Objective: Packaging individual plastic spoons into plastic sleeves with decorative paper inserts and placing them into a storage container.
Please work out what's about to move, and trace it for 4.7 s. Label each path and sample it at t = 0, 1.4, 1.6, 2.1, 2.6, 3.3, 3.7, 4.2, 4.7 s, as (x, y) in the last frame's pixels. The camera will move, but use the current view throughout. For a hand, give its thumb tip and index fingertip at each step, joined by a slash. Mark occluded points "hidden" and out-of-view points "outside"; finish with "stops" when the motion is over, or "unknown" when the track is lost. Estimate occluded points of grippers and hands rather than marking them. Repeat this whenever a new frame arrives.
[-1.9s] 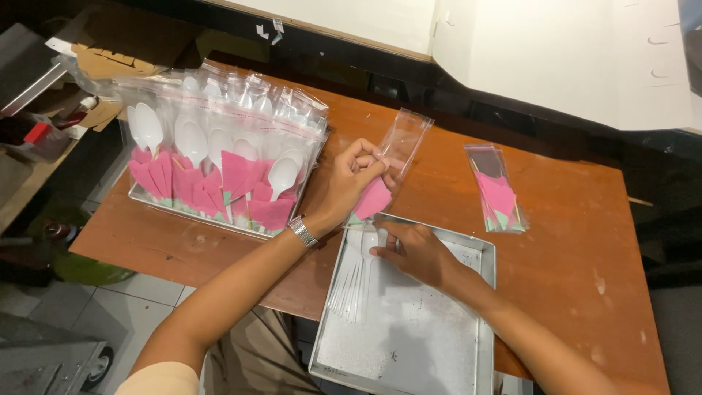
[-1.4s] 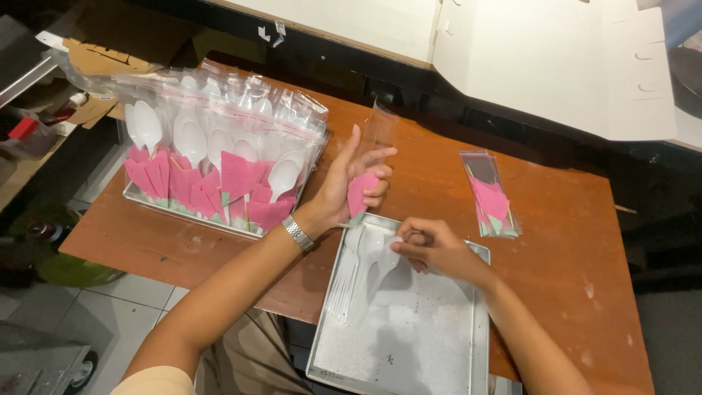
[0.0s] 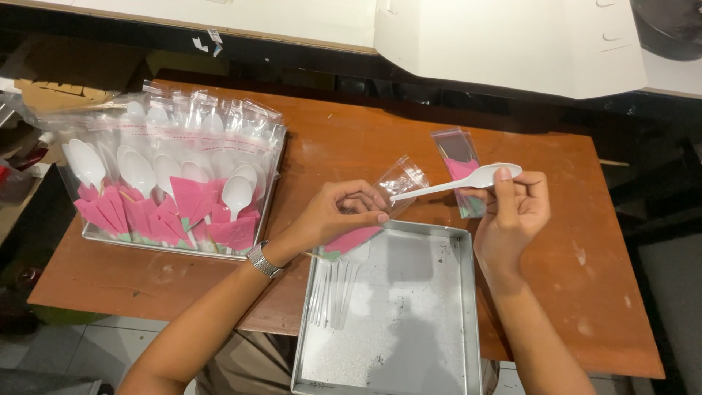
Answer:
clear sleeve with pink paper insert: (371, 214) (370, 236) (368, 244) (276, 244) (69, 196) (87, 197) (92, 194) (98, 190) (89, 196)
white plastic spoon: (461, 182) (386, 231) (378, 248) (273, 267) (75, 203) (91, 192) (98, 189) (106, 186) (99, 192)
left hand: (385, 220)/(385, 205) (381, 222)/(391, 215) (380, 227)/(392, 227) (267, 254)/(271, 237) (67, 184)/(52, 173) (97, 236)/(90, 239) (81, 242)/(72, 231) (92, 236)/(85, 231) (54, 208)/(56, 182)
right hand: (506, 170)/(510, 179) (418, 196)/(419, 193) (419, 208)/(406, 209) (476, 194)/(450, 182) (466, 196)/(441, 190) (456, 195)/(434, 192) stops

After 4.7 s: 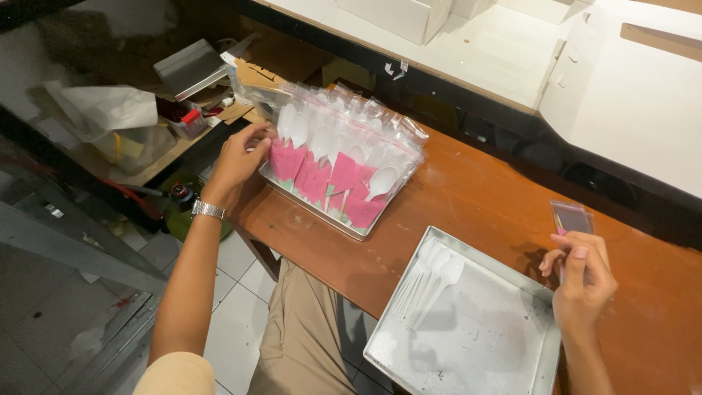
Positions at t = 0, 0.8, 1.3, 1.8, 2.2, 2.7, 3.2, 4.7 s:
clear sleeve with pink paper insert: (571, 228) (583, 236) (575, 241) (523, 215) (469, 198) (467, 210) (485, 233) (473, 257)
white plastic spoon: hidden hidden (445, 280) (445, 280) (445, 280) (447, 283) (586, 245) (505, 247)
left hand: (268, 142)/(273, 126) (461, 250)/(451, 250) (486, 216)/(477, 222) (496, 237)/(506, 192) (471, 188)/(478, 186) (473, 199)/(481, 197) (493, 234)/(497, 231) (497, 256)/(506, 261)
right hand: (579, 246)/(553, 240) (575, 236)/(570, 244) (567, 266)/(572, 262) (516, 242)/(520, 239) (480, 270)/(472, 264) (464, 277)/(457, 266) (643, 243)/(646, 240) (547, 237)/(558, 245)

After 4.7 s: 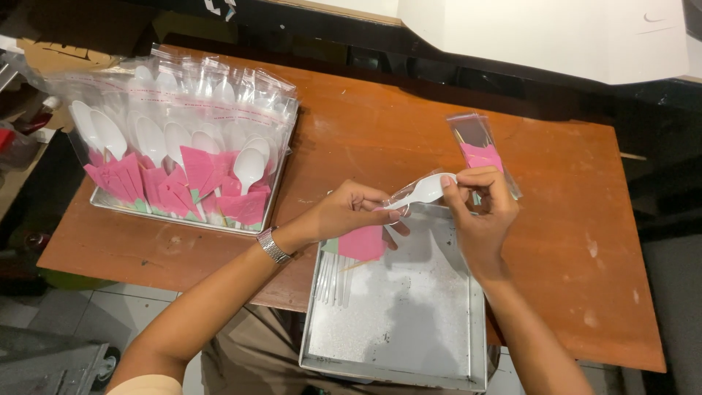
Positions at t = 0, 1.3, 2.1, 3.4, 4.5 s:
clear sleeve with pink paper insert: (378, 225) (345, 173) (167, 142) (142, 167) (142, 167)
white plastic spoon: (408, 201) (336, 159) (162, 136) (140, 166) (140, 166)
clear sleeve with pink paper insert: (480, 156) (480, 156) (480, 156) (475, 154) (377, 177)
left hand: (401, 218)/(412, 217) (351, 149)/(353, 160) (152, 138)/(133, 115) (398, 209)/(403, 203) (388, 153)/(397, 144)
right hand: (446, 174)/(458, 179) (378, 240)/(369, 231) (411, 207)/(404, 225) (468, 180)/(478, 171) (382, 244)/(360, 232)

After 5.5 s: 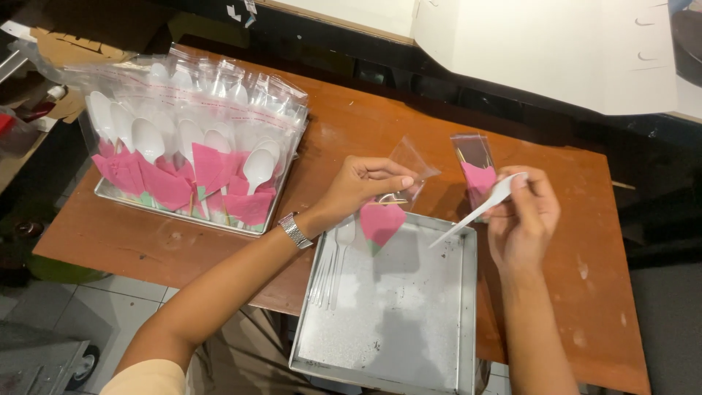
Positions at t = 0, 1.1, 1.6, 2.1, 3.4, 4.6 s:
clear sleeve with pink paper insert: (392, 200) (390, 225) (391, 231) (398, 238) (166, 169) (181, 179)
white plastic spoon: (480, 208) (502, 185) (465, 197) (423, 220) (168, 170) (182, 180)
left hand: (412, 181)/(418, 172) (419, 212)/(425, 201) (425, 226)/(428, 219) (427, 224)/(432, 220) (168, 133)/(144, 118) (387, 196)/(367, 203)
right hand: (524, 181)/(513, 174) (565, 180)/(559, 171) (518, 178)/(514, 172) (445, 191)/(454, 179) (485, 184)/(462, 174) (471, 195)/(476, 191)

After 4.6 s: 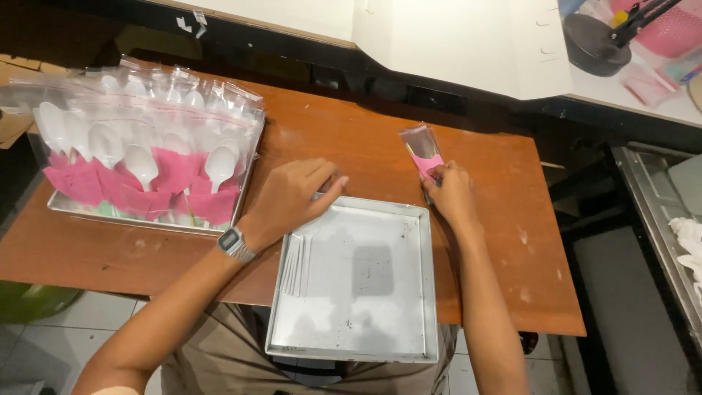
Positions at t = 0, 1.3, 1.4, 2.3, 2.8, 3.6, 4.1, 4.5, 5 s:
clear sleeve with pink paper insert: (426, 160) (333, 160) (331, 159) (327, 157) (336, 167) (344, 190) (345, 196) (345, 205) (341, 209)
white plastic spoon: hidden (309, 236) (309, 236) (345, 234) (340, 253) (422, 162) (403, 172) (389, 181) (377, 190)
left hand: (346, 179)/(328, 188) (337, 143)/(345, 144) (335, 143)/(344, 136) (332, 137)/(340, 131) (345, 152)/(354, 145) (361, 181)/(365, 168) (362, 186)/(368, 179) (365, 195)/(376, 189) (368, 197)/(378, 193)
right hand: (425, 181)/(429, 177) (352, 217)/(342, 222) (345, 232)/(327, 227) (350, 235)/(339, 228) (357, 243)/(349, 237) (453, 154)/(455, 148) (432, 159)/(431, 152) (415, 166)/(412, 159) (400, 170)/(396, 166)

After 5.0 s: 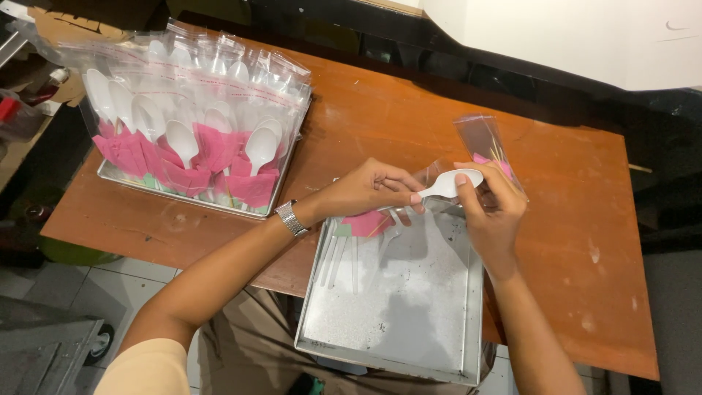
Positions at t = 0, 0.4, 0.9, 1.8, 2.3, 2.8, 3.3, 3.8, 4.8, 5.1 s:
clear sleeve with pink paper insert: (386, 211) (387, 213) (387, 216) (246, 163) (206, 176) (223, 172) stops
white plastic spoon: (430, 192) (436, 195) (425, 202) (246, 166) (207, 179) (223, 173) stops
clear sleeve with pink paper insert: (487, 151) (487, 151) (487, 151) (487, 151) (487, 151) (487, 151) (487, 151) (485, 159) (376, 184) (372, 178)
left hand: (420, 202)/(432, 197) (416, 206)/(430, 196) (415, 210)/(429, 195) (246, 150)/(241, 130) (202, 160)/(181, 153) (228, 206)/(214, 206) (253, 226)/(242, 241) (408, 179)/(399, 173) (388, 164)/(400, 161) (390, 160)/(396, 156)
right hand: (461, 173)/(457, 167) (468, 175)/(462, 168) (451, 181)/(458, 160) (492, 186)/(470, 165) (475, 189)/(453, 177) (463, 189)/(445, 185) (497, 170)/(474, 178) (480, 184)/(486, 175) (395, 229)/(386, 227) (400, 241)/(388, 231)

